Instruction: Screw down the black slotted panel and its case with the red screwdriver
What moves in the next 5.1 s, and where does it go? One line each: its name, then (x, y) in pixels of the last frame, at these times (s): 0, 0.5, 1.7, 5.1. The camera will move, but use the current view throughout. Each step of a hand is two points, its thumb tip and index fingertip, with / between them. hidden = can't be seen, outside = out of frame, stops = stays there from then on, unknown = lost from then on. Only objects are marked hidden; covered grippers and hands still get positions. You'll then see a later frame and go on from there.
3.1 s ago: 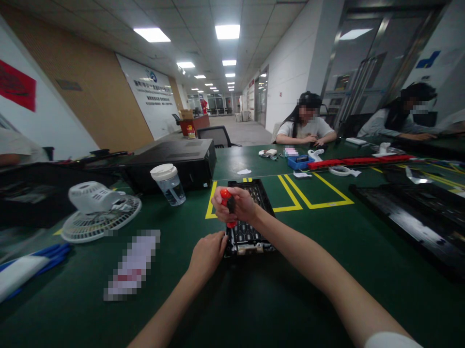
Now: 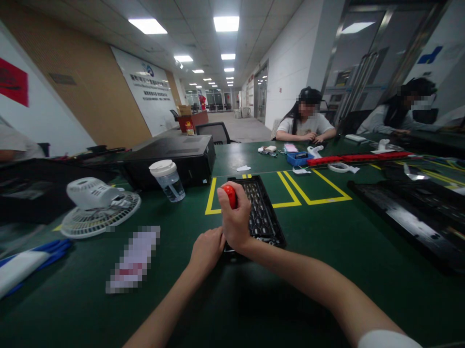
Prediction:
red and black screwdriver: (230, 200) (227, 200) (316, 242) (316, 242)
black slotted panel: (252, 216) (253, 216) (250, 212) (226, 161)
left hand: (224, 234)/(224, 239) (223, 234)/(222, 240) (225, 232)/(226, 230) (259, 282)/(267, 266)
right hand: (222, 191)/(221, 190) (219, 192)/(220, 190) (286, 251)/(279, 243) unknown

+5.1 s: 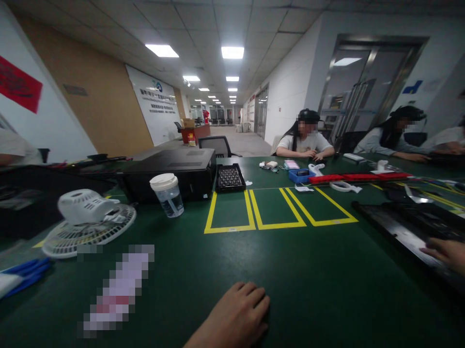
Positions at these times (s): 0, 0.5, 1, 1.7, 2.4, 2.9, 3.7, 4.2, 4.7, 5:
red and black screwdriver: (328, 275) (328, 275) (328, 275) (328, 275) (328, 275) (328, 275) (328, 275) (320, 226) (313, 224) (301, 229)
black plastic case cover: hidden hidden (402, 258) (325, 259) (281, 250) (275, 246) (276, 246) (281, 249) stops
left hand: (267, 326)/(275, 305) (267, 327)/(275, 305) (267, 325)/(273, 307) (265, 315)/(261, 271) (239, 295)/(224, 247) (222, 281)/(226, 246) (222, 282)/(229, 263) (241, 276)/(239, 255) (242, 256)/(244, 253) (246, 256)/(245, 255)

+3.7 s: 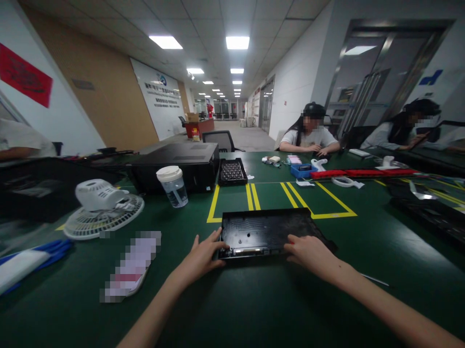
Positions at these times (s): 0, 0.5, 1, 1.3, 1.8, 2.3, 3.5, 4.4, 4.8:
red and black screwdriver: (361, 276) (313, 215) (303, 210) (293, 216) (291, 218) (298, 216) (296, 222) (298, 218) (292, 220)
small black screw: (240, 239) (240, 239) (240, 239) (241, 241) (243, 234) (255, 247) (257, 254) (268, 243) (270, 247)
left hand: (222, 264)/(229, 248) (239, 258)/(238, 241) (241, 242)/(242, 240) (244, 243)/(244, 241) (245, 235)/(245, 235) (255, 250)/(254, 245) (259, 255)/(257, 251) (234, 260)/(233, 235) (237, 264)/(232, 233)
right hand: (292, 257)/(289, 253) (299, 220)/(299, 211) (316, 175)/(313, 186) (304, 180)/(301, 191) (300, 183)/(301, 194) (319, 184)/(319, 192) (322, 186)/(321, 198) (320, 187)/(321, 199) (301, 191)/(301, 202)

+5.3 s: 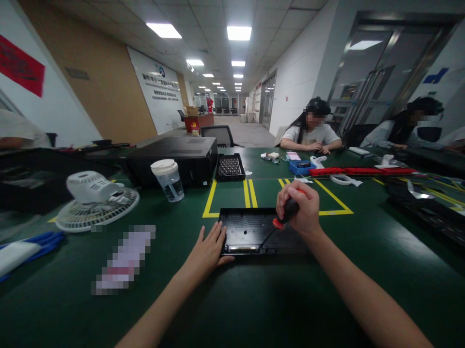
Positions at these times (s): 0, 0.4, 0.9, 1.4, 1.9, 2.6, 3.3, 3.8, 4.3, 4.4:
red and black screwdriver: (282, 219) (279, 220) (277, 221) (275, 222) (262, 219) (261, 216) stops
right hand: (288, 190)/(289, 200) (285, 191)/(286, 201) (282, 192)/(283, 203) (279, 195)/(279, 205) (265, 196)/(255, 200) (252, 198)/(259, 197) (268, 189)/(256, 197) (267, 191)/(257, 197) stops

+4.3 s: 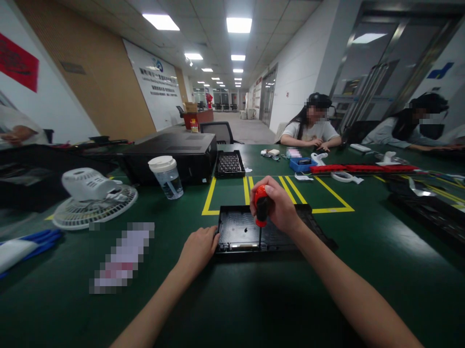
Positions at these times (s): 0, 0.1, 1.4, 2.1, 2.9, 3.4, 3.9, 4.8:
red and black screwdriver: (261, 213) (261, 214) (264, 212) (263, 214) (264, 210) (265, 210) (269, 219) (267, 216)
right hand: (266, 188)/(259, 192) (265, 188)/(259, 191) (263, 187)/(273, 193) (254, 194)/(270, 197) (252, 197)/(256, 195) (273, 184)/(262, 189) (278, 198)/(269, 199) (270, 196)/(275, 192)

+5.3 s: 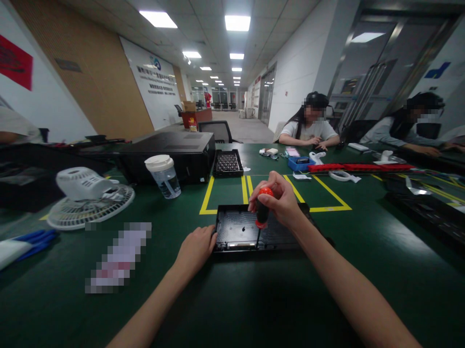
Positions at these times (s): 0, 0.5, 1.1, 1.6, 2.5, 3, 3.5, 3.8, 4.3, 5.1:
right hand: (259, 196)/(271, 189) (254, 202)/(271, 194) (252, 203)/(263, 188) (251, 202)/(254, 190) (260, 191)/(270, 202) (275, 193)/(265, 200) (266, 193)/(261, 201) (262, 194)/(259, 201) (257, 197)/(259, 204) (254, 194)/(266, 204)

